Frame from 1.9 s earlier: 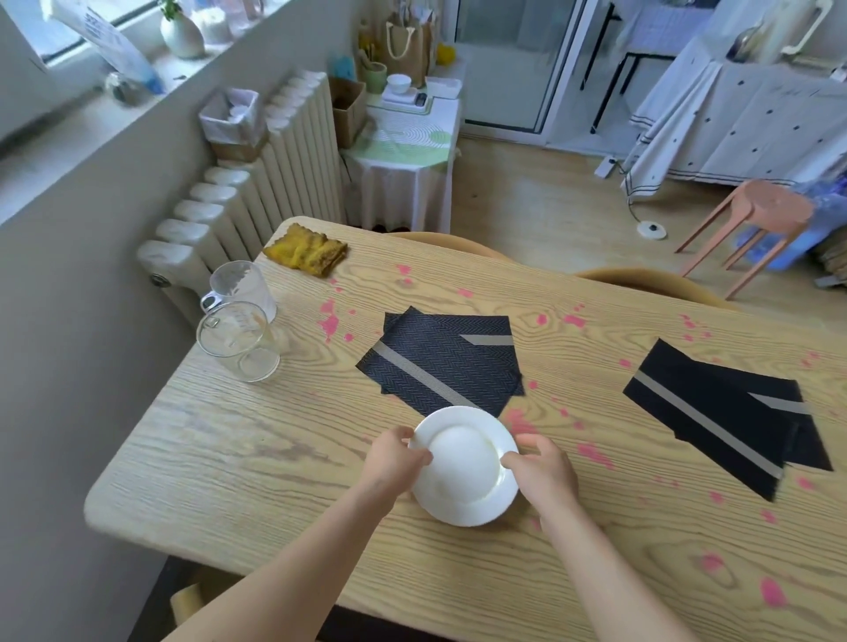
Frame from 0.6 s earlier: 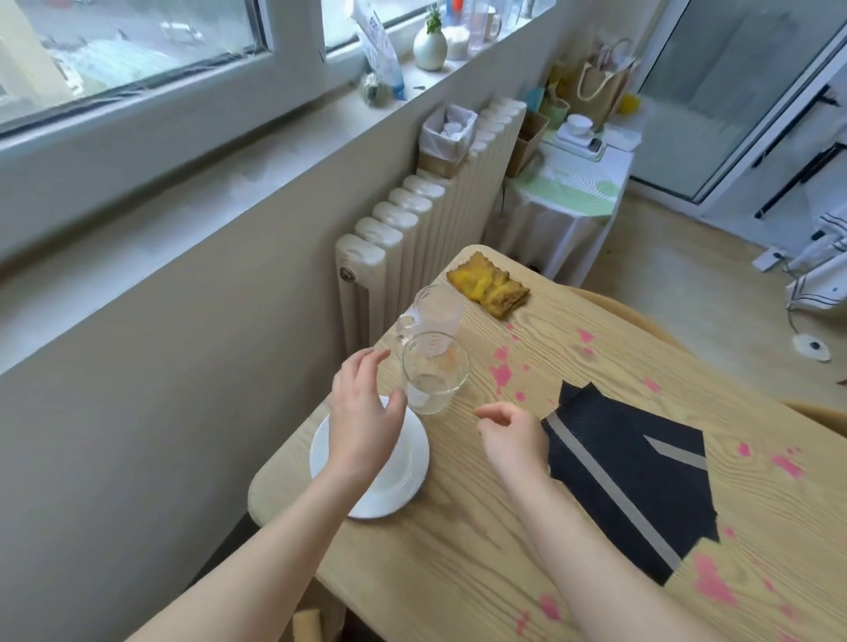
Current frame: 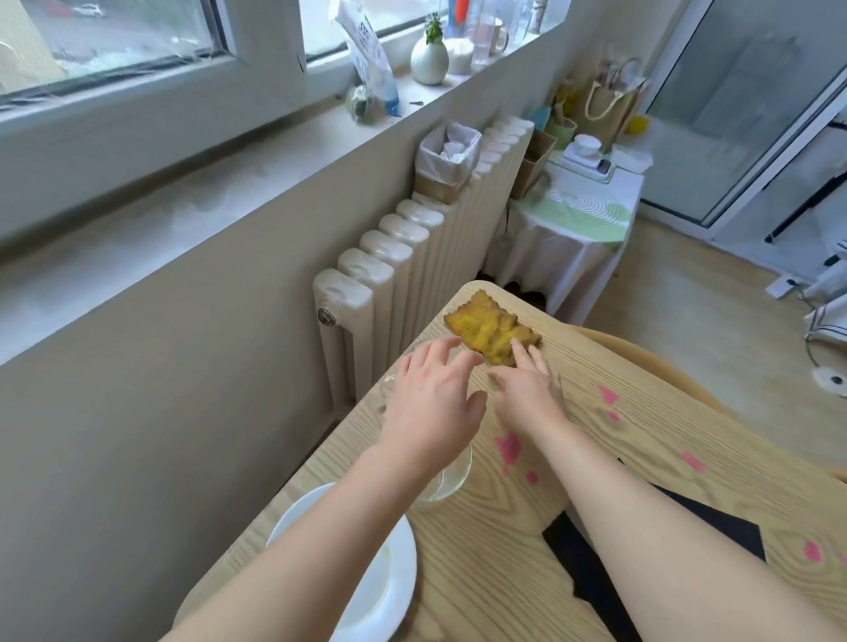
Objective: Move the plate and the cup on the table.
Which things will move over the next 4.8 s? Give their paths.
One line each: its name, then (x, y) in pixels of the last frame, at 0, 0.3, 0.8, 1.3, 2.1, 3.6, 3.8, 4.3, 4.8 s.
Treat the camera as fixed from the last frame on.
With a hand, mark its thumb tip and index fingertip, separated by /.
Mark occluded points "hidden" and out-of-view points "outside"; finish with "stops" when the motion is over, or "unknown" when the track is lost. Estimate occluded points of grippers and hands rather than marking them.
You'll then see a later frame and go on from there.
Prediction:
yellow cloth: (491, 328) (495, 339) (508, 403) (501, 572) outside outside outside outside outside
left hand: (480, 386)/(479, 351) (476, 394)/(475, 364) (496, 418)/(501, 398) (516, 492)/(541, 484) outside outside outside outside outside
right hand: (502, 391)/(483, 364) (500, 385)/(499, 365) (502, 443)/(500, 399) (476, 594)/(484, 546) outside outside outside outside outside

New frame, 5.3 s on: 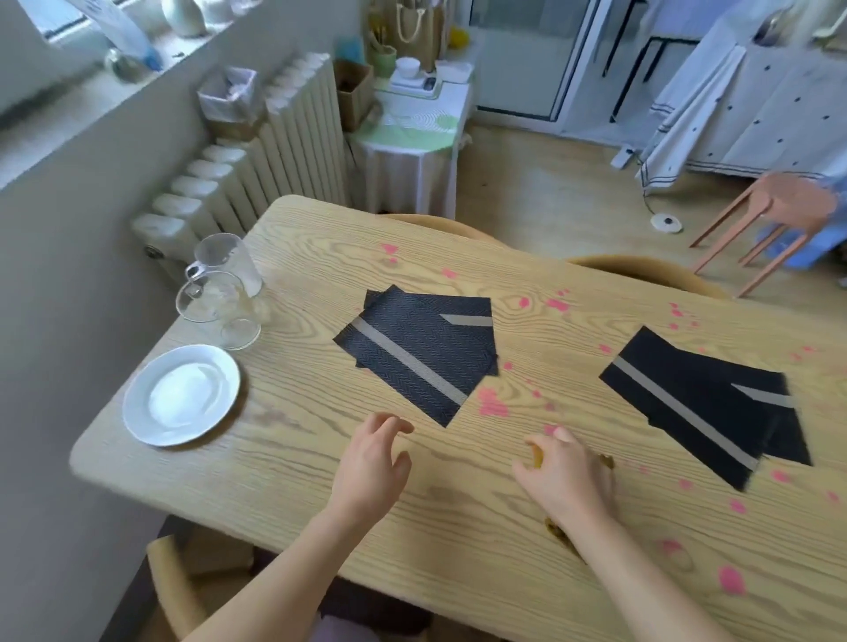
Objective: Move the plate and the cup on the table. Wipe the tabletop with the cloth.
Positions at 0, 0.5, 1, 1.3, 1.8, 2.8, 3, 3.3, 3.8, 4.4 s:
white plate: (181, 394) (181, 394) (189, 381) (193, 369) stops
glass measuring cup: (220, 311) (220, 311) (225, 296) (225, 284) stops
yellow cloth: (562, 483) (551, 469) stops
black striped placemat: (414, 353) (414, 353) (414, 353) (414, 353) (414, 353) (398, 358) (397, 361) (392, 380) (327, 390) (289, 450)
left hand: (401, 450)/(410, 426) (212, 427)/(156, 382) (217, 417)/(167, 366) (214, 409)/(174, 352) (281, 367)/(271, 324) (352, 377)/(338, 355) (347, 381)/(329, 361) (351, 384)/(331, 366) (309, 376)/(281, 367) (255, 416)/(245, 367)
right hand: (515, 454)/(524, 430) (286, 377)/(289, 342) (201, 320)/(254, 286) (205, 308)/(252, 286) (361, 334)/(363, 316) (427, 341)/(432, 336) (418, 358)/(433, 327) (417, 387)/(439, 352) (340, 419)/(346, 391) (354, 427)/(346, 423)

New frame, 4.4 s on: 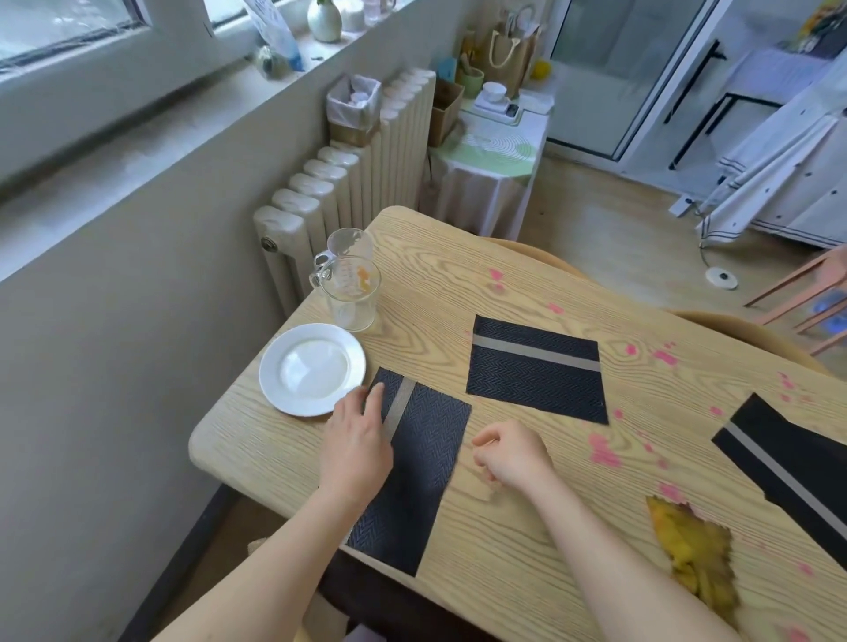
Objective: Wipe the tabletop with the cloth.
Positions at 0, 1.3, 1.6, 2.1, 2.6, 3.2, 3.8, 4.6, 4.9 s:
yellow cloth: (693, 556) (693, 556) (693, 556) (693, 556) (693, 556) (693, 556) (673, 513) (638, 474) (617, 438)
black striped placemat: (536, 368) (541, 357) (534, 307) (506, 348) (423, 440) (396, 465) stops
left hand: (382, 431)/(374, 378) (460, 380)/(459, 344) (464, 368)/(461, 331) (481, 324)/(447, 313) (394, 409)/(376, 376) (500, 436)/(507, 392) (619, 494)/(626, 454) (504, 439)/(510, 404) (473, 422)/(486, 383)
right hand: (477, 458)/(469, 452) (535, 363)/(524, 353) (565, 327)/(559, 316) (542, 330)/(547, 329) (454, 426)/(454, 416) (576, 460)/(561, 439) (647, 542)/(626, 495) (613, 462)/(610, 432) (600, 430)/(600, 405)

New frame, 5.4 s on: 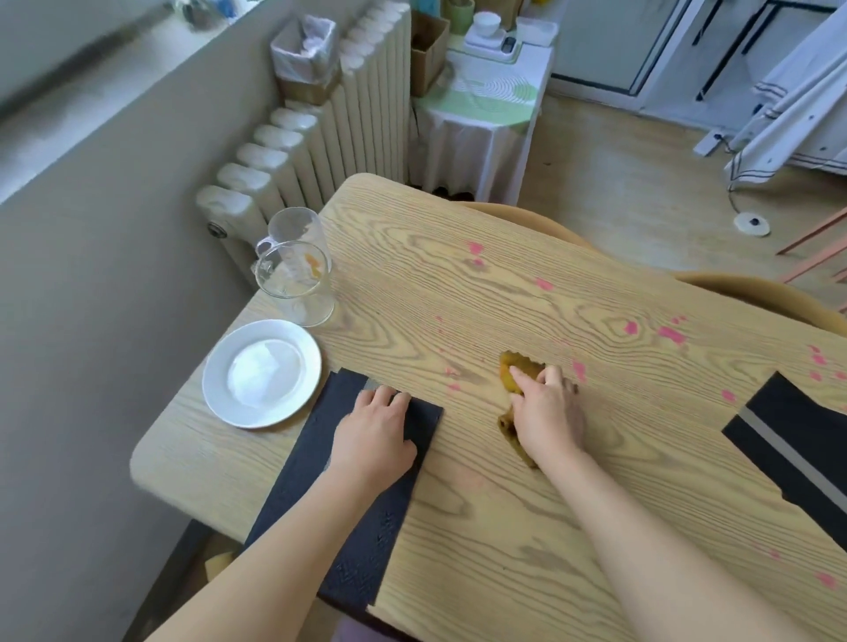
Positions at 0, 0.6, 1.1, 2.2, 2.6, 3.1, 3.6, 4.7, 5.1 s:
yellow cloth: (525, 400) (521, 380) (464, 337) (567, 460) (472, 485) (557, 504) (728, 558) outside outside
left hand: (408, 433)/(406, 396) (396, 387)/(403, 354) (388, 356)/(399, 325) (440, 415)/(454, 388) (422, 422)/(442, 397) (462, 456)/(487, 431) (550, 495)/(575, 468) (768, 617)/(779, 579) (741, 631)/(751, 592)
right hand: (514, 390)/(511, 363) (513, 370)/(526, 343) (470, 354)/(453, 317) (559, 480)/(553, 438) (472, 518)/(442, 481) (533, 527)/(526, 471) (714, 585)/(703, 516) outside outside/(799, 621)

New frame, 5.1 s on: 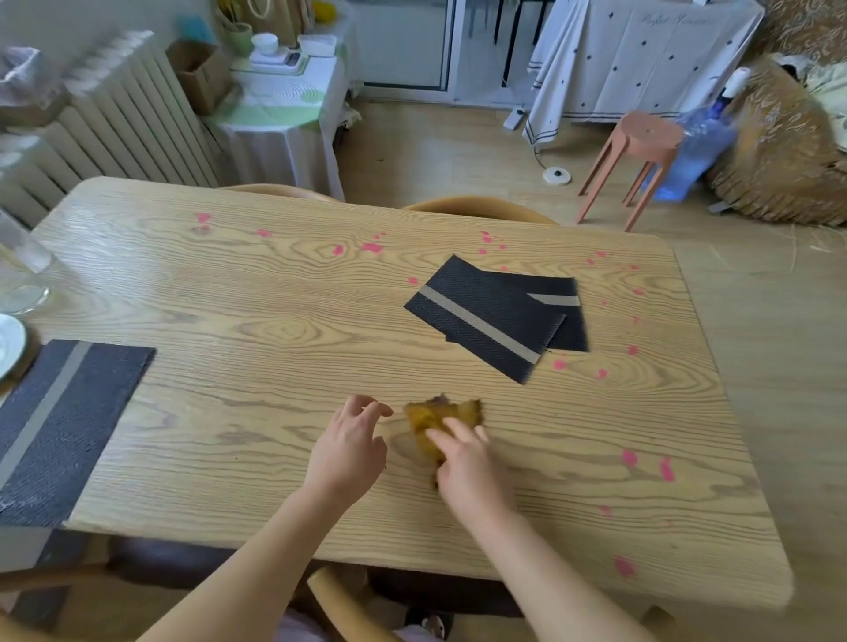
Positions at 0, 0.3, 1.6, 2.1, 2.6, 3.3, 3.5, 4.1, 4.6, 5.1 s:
yellow cloth: (443, 428) (543, 420) (515, 514) (563, 546) (643, 439) (637, 474) (688, 428) (622, 493) (674, 430) (652, 463)
left hand: (377, 433)/(390, 405) (357, 445)/(371, 417) (389, 552)/(405, 505) (472, 560)/(482, 511) (570, 525)/(564, 484) (608, 505)/(601, 466) (609, 510)/(602, 469) (597, 517)/(585, 470) (601, 528)/(589, 481) (609, 511)/(603, 465)
right hand: (453, 452)/(430, 416) (528, 445)/(529, 413) (527, 528)/(511, 496) (594, 579)/(552, 538) (675, 458)/(634, 434) (674, 485)/(628, 473) (724, 446)/(675, 426) (656, 518)/(613, 499) (705, 457)/(661, 432) (686, 471)/(649, 447)

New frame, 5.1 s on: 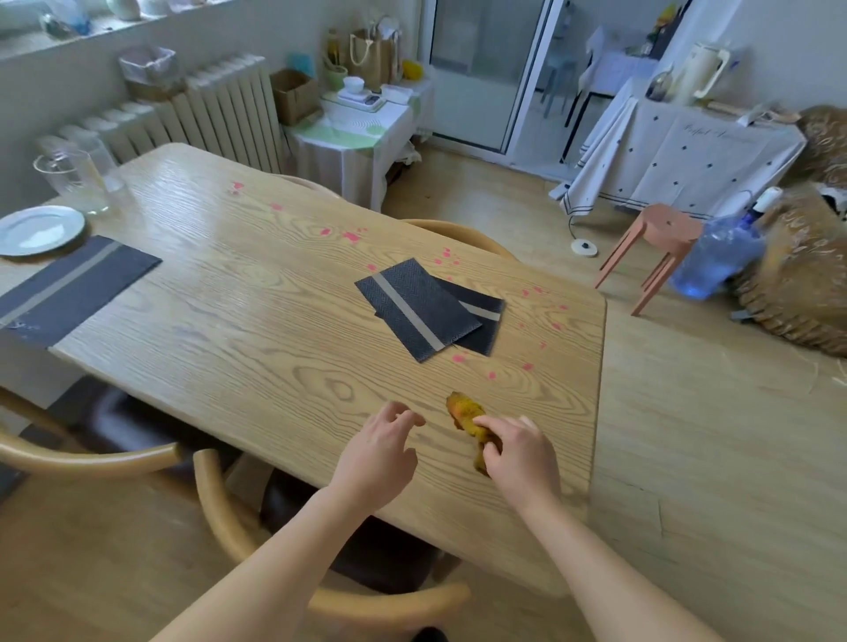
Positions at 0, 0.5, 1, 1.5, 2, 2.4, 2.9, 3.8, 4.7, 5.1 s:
yellow cloth: (471, 425) (497, 378) (442, 383) (524, 358) (511, 400) (535, 351) (537, 300) (514, 320) (516, 282) (516, 282)
left hand: (412, 440)/(425, 409) (425, 392)/(429, 367) (430, 393)/(425, 373) (460, 405)/(453, 383) (500, 417)/(493, 393) (510, 372)/(500, 354) (529, 314)/(519, 302) (508, 300)/(497, 291) (455, 332)/(427, 327) (439, 321)/(411, 342)
right hand: (494, 438)/(474, 413) (518, 380)/(499, 364) (463, 379)/(443, 370) (536, 358)/(520, 338) (543, 407)/(513, 391) (560, 350)/(531, 336) (560, 292)/(535, 285) (547, 312)/(521, 316) (487, 282)/(474, 279) (464, 286)/(473, 288)

